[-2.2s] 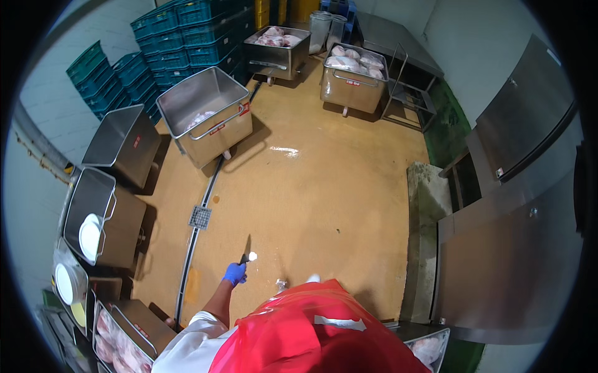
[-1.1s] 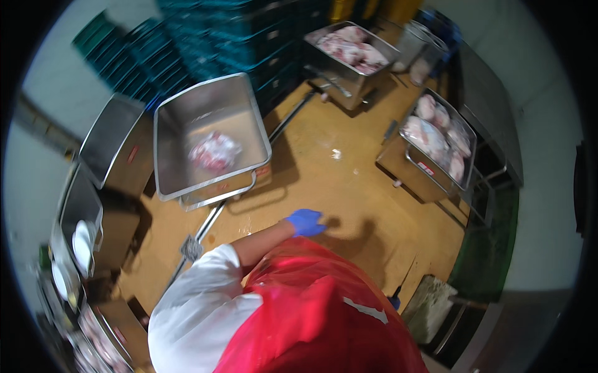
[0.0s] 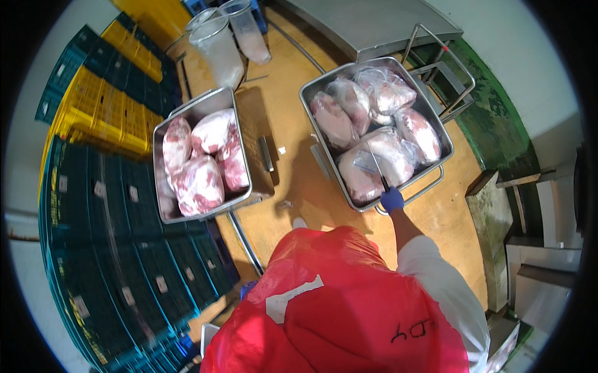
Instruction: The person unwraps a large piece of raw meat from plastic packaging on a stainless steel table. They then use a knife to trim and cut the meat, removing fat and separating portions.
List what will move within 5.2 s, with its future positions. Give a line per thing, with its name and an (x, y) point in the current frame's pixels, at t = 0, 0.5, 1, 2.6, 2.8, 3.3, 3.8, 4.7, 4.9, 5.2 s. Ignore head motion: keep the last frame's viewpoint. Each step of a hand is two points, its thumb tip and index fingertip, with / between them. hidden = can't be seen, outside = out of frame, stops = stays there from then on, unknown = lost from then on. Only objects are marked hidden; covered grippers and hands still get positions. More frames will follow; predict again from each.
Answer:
black-handled knife: (378, 170) (398, 184) (380, 102) (367, 31) stops
large piece of raw meat: (351, 103) (351, 103) (351, 103) (353, 110) (355, 111) (365, 96) (358, 109) (356, 105) (360, 83) (349, 30)
clear plastic meat wrap: (351, 103) (351, 103) (351, 103) (353, 110) (355, 111) (363, 95) (355, 109) (355, 107) (360, 84) (351, 31)
left hand: (258, 281)/(258, 283) (247, 129)/(248, 131) (332, 97)/(329, 94) (340, 107)/(336, 108) (335, 109)/(333, 111) (346, 89)/(344, 91) (349, 89)/(349, 92) (359, 95)/(360, 105) (360, 85)/(362, 94) (350, 45)/(358, 52)
right hand: (383, 192)/(387, 192) (390, 198)/(390, 205) (373, 115)/(378, 117) (360, 113)/(372, 136) (362, 114)/(373, 136) (331, 94)/(358, 100) (359, 125)/(358, 122) (352, 104)/(352, 103) (364, 66)/(370, 70) (360, 11)/(369, 11)

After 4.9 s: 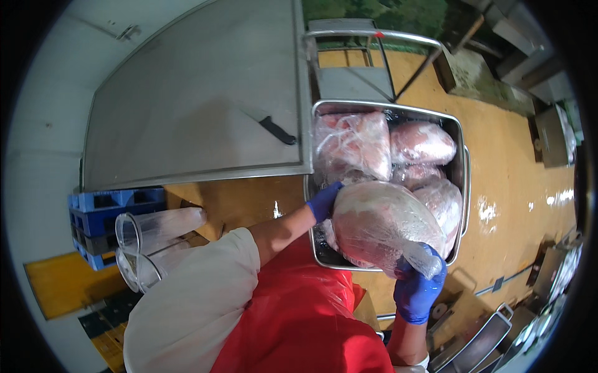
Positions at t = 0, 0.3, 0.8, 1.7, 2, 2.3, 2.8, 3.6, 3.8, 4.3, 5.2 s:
large piece of raw meat: (385, 224) (323, 220) (172, 140) (185, 126) (201, 128) (200, 128) (205, 128) (213, 130) (214, 130) (199, 126) (176, 138)
clear plastic meat wrap: (387, 227) (326, 221) (168, 137) (181, 126) (198, 134) (197, 131) (202, 131) (207, 135) (207, 134) (190, 132) (160, 146)
left hand: (346, 186)/(358, 190) (311, 192)/(325, 185) (150, 139)/(163, 146) (151, 150)/(153, 150) (157, 169)/(158, 173) (167, 165)/(172, 162) (180, 174)/(182, 172) (173, 183)/(179, 188) (177, 186)/(178, 190) (171, 177)/(175, 182) (137, 180)/(141, 186)
right hand: (418, 259)/(420, 247) (348, 231)/(355, 210) (188, 78)/(178, 94) (197, 152)/(195, 144) (256, 187)/(255, 178) (262, 165)/(279, 152) (238, 148)/(244, 149) (258, 167)/(263, 167) (258, 156)/(266, 154) (245, 141)/(247, 149) (209, 118)/(208, 126)

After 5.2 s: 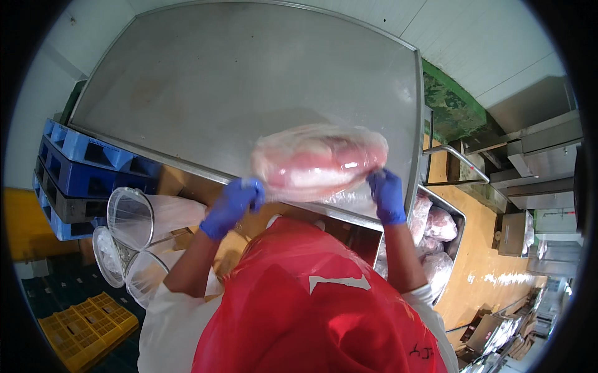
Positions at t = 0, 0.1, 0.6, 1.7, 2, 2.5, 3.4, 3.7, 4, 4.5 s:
large piece of raw meat: (320, 160) (313, 161) (290, 145) (295, 146) (291, 147) (309, 103) (301, 124) (297, 137) (308, 148) (308, 148)
clear plastic meat wrap: (320, 168) (313, 168) (286, 174) (290, 154) (292, 158) (316, 135) (288, 148) (314, 143) (313, 151) (301, 161)
left hand: (258, 187)/(261, 197) (251, 165)/(257, 175) (216, 206)/(224, 203) (243, 193)/(246, 185) (249, 178)/(256, 172) (242, 113)/(245, 127) (192, 216)/(190, 209) (300, 167)/(291, 141) (241, 137)/(242, 134) (257, 181)/(262, 181)
right hand: (374, 170)/(367, 175) (376, 155)/(368, 158) (349, 206)/(344, 212) (337, 138)/(337, 133) (322, 181)/(319, 178) (382, 134)/(371, 139) (334, 141)/(339, 137) (401, 158)/(401, 158) (408, 185)/(406, 186) (348, 203)/(348, 207)

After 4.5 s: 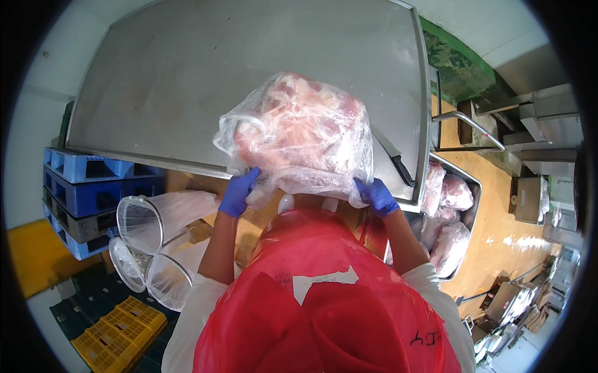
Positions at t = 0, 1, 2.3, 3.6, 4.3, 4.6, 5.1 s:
large piece of raw meat: (304, 130) (278, 108) (274, 104) (297, 133) (318, 130) stops
clear plastic meat wrap: (299, 142) (267, 149) (287, 142) (276, 163) (304, 146) (310, 143) (293, 141)
left hand: (255, 169)/(261, 168) (172, 176)/(175, 171) (269, 150)/(273, 153) (220, 187)/(221, 181) (240, 147)/(237, 135) (280, 127)/(260, 128) (232, 112)/(233, 119)
right hand: (355, 181)/(355, 184) (347, 181)/(346, 181) (287, 79)/(290, 72) (319, 168)/(309, 156) (345, 176)/(338, 172) (339, 177)/(334, 169) (352, 134)/(351, 127)

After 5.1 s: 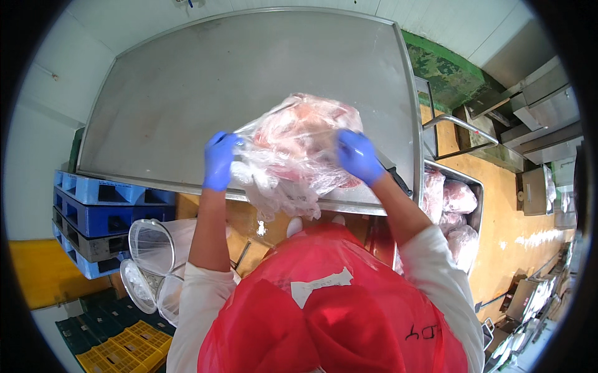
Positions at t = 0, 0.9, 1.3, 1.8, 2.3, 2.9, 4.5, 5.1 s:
large piece of raw meat: (308, 141) (308, 141) (311, 150) (315, 153) (298, 147) (273, 148) (273, 148) (278, 146)
clear plastic meat wrap: (292, 160) (309, 167) (310, 163) (313, 170) (274, 156) (275, 163) (249, 183) (244, 189)
left hand: (236, 138)/(236, 144) (250, 177)/(252, 179) (253, 172)/(253, 170) (266, 200)/(266, 210) (208, 101)/(217, 93) (275, 186)/(283, 194) (250, 190)/(256, 183) (255, 192)/(252, 177)
right hand: (345, 149)/(343, 143) (358, 195)/(363, 197) (367, 176)/(366, 173) (351, 211)/(353, 206) (348, 152)/(346, 151) (297, 225)/(292, 219) (254, 213)/(253, 205) (272, 200)/(262, 165)

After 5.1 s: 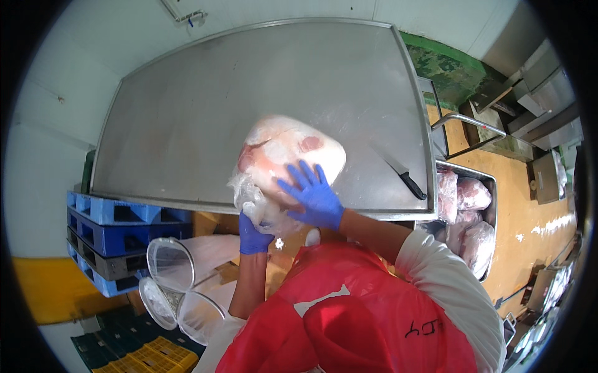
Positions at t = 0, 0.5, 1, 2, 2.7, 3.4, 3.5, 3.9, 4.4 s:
large piece of raw meat: (293, 159) (311, 131) (328, 123) (362, 148) (362, 148) (331, 144) (334, 142) (326, 142) (329, 140)
clear plastic meat wrap: (262, 203) (230, 193) (237, 186) (339, 164) (319, 166) (322, 170) stops
left hand: (273, 205)/(269, 191) (208, 237)/(192, 225) (207, 246)/(197, 234) (337, 93)/(333, 94) (293, 120)/(286, 118) (292, 151)/(278, 144) (287, 160)/(275, 157) (268, 166)/(259, 159) (299, 175)/(299, 171)
right hand: (291, 213)/(279, 179) (341, 116)/(347, 104) (304, 161)/(296, 156) (375, 219)/(375, 214) (373, 180)/(379, 163) (405, 176)/(411, 167) (394, 180)/(391, 177) (391, 178)/(394, 175) (371, 169)/(359, 165)

